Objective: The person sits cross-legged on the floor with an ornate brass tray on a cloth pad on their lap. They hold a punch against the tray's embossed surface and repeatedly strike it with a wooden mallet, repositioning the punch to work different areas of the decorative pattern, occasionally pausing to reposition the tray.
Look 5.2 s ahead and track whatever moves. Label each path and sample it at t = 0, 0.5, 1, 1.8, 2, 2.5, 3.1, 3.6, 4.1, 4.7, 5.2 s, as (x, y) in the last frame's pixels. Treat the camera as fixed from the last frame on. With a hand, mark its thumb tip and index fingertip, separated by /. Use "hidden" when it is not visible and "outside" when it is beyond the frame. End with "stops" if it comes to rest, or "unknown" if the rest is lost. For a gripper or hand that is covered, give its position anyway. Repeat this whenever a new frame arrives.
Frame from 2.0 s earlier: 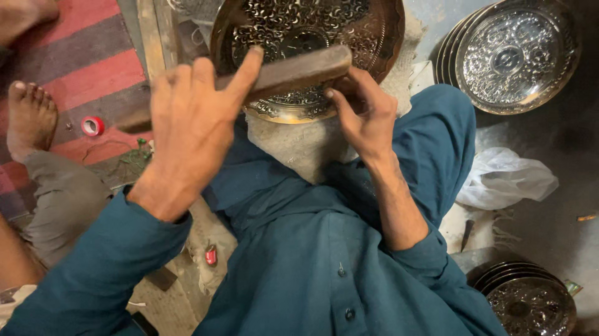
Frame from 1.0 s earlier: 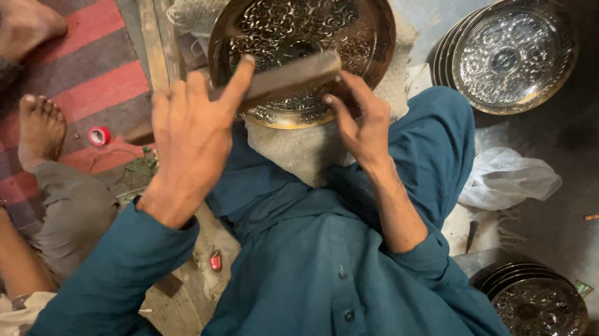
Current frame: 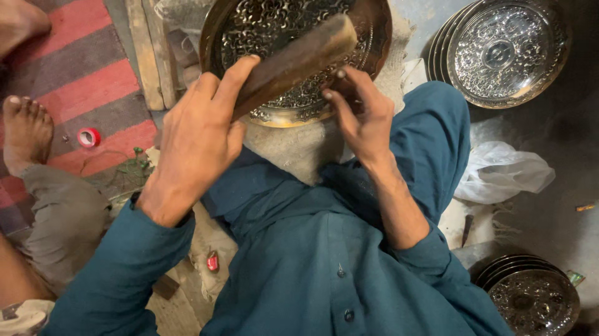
wooden mallet stick: (251, 89) (255, 79) (230, 92) (232, 92) (229, 93) (233, 96) (255, 78) (253, 81) (240, 93) (233, 90) (231, 88)
left hand: (235, 121)/(249, 56) (241, 114)/(251, 39) (211, 94)/(254, 42) (214, 97)/(256, 44) (206, 103)/(250, 47) (217, 91)/(245, 50) (234, 106)/(244, 48) (229, 107)/(248, 46) (223, 97)/(253, 52) (215, 92)/(248, 52) (216, 91)/(251, 44)

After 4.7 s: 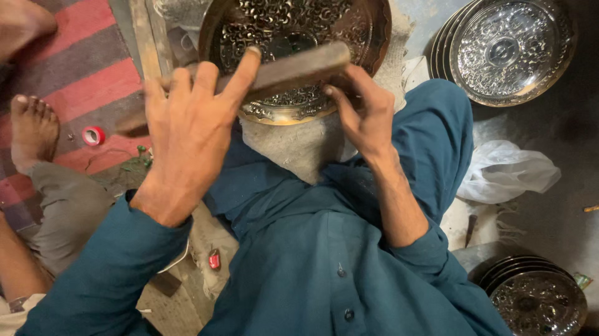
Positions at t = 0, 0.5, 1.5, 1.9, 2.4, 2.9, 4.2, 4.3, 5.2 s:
wooden mallet stick: (234, 89) (232, 86) (251, 74) (257, 83) (239, 92) (255, 81) (255, 93) (254, 86) (247, 94)
small metal punch: (339, 80) (338, 79) (341, 72) (341, 72) (341, 78) (339, 75) (343, 72) (341, 68) (343, 75)
left hand: (217, 90)/(249, 50) (217, 89)/(251, 42) (241, 110)/(245, 46) (238, 116)/(249, 48) (223, 98)/(254, 48) (231, 106)/(251, 45) (230, 117)/(251, 58) (233, 115)/(243, 54) (226, 101)/(257, 51)
right hand: (325, 84)/(326, 57) (325, 81)/(332, 56) (333, 78)/(340, 54) (330, 76)/(339, 50) (333, 83)/(339, 57) (328, 78)/(339, 51) (335, 77)/(342, 47) (334, 75)/(342, 50) (331, 77)/(335, 50)

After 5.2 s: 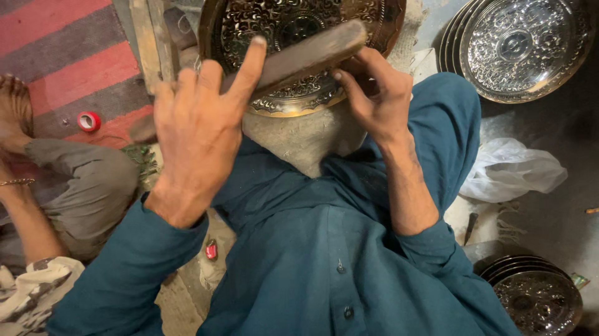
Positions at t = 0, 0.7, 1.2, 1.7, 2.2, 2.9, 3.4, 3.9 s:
wooden mallet stick: (248, 82) (265, 71) (266, 67) (255, 83) (268, 200) (267, 201) (267, 201) (266, 195)
small metal punch: (348, 65) (343, 61) (345, 57) (372, 56) (437, 56) (406, 35) (397, 69) (454, 127)
left hand: (226, 89)/(259, 36) (235, 105)/(248, 37) (237, 108)/(247, 32) (229, 125)/(234, 54) (268, 205)/(277, 182) (220, 28)/outside (218, 49)/(215, 23) (276, 175)/(273, 175)
right hand: (336, 67)/(342, 38) (336, 69)/(343, 43) (337, 62)/(342, 36) (365, 52)/(375, 30) (445, 37)/(441, 38) outside (372, 50)/(393, 60) (446, 125)/(447, 117)

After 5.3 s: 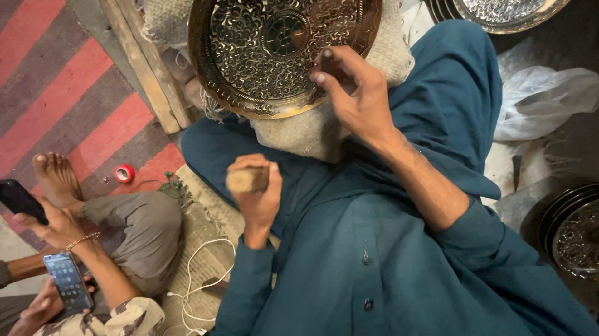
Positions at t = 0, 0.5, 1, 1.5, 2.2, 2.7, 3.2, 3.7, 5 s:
wooden mallet stick: (251, 182) (255, 137) (262, 78) (238, 89) (252, 65) (229, 78) (221, 80) (218, 89) (247, 72)
left hand: (279, 153)/(262, 146) (274, 144)/(246, 109) (248, 113)/(241, 44) (235, 93)/(262, 39) (224, 101)/(246, 27) (201, 79)/(238, 25) (203, 81)/(238, 24) (210, 81)/(237, 27) (223, 98)/(245, 37)
right hand: (314, 73)/(316, 59) (314, 78)/(312, 56) (316, 75)/(318, 51) (313, 76)/(312, 56) (312, 74)/(317, 47) (311, 75)/(313, 52) (315, 72)/(318, 45) (315, 73)/(314, 46) (322, 74)/(325, 55)

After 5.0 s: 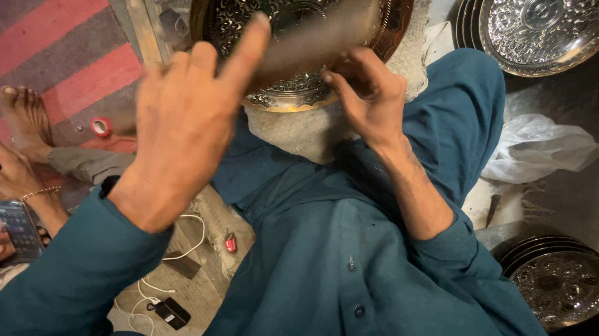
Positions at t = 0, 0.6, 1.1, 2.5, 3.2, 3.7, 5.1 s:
wooden mallet stick: (243, 70) (252, 59) (217, 69) (249, 79) (224, 72) (249, 61) (246, 79)
left hand: (220, 77)/(256, 18) (216, 76)/(252, 13) (207, 70)/(255, 19) (228, 102)/(252, 39) (218, 73)/(261, 19) (225, 77)/(252, 13) (234, 102)/(254, 32)
right hand: (330, 73)/(338, 54) (330, 71)/(339, 44) (330, 75)/(332, 53) (328, 64)/(332, 36) (329, 69)/(335, 48) (332, 68)/(341, 41) (332, 57)/(338, 26)

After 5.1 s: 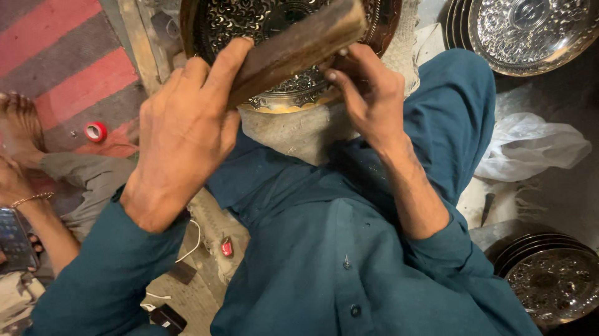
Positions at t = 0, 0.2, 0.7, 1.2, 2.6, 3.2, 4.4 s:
wooden mallet stick: (240, 80) (244, 68) (245, 67) (221, 75) (234, 77) (233, 72) (229, 65)
left hand: (228, 104)/(246, 33) (225, 98)/(234, 30) (229, 97)/(242, 19) (215, 74)/(245, 24) (220, 112)/(228, 35) (211, 84)/(243, 22) (202, 75)/(242, 17)
right hand: (325, 59)/(330, 28) (324, 60)/(332, 32) (320, 60)/(330, 29) (321, 62)/(322, 35) (330, 59)/(335, 31) (334, 66)/(342, 43) (331, 70)/(334, 50)

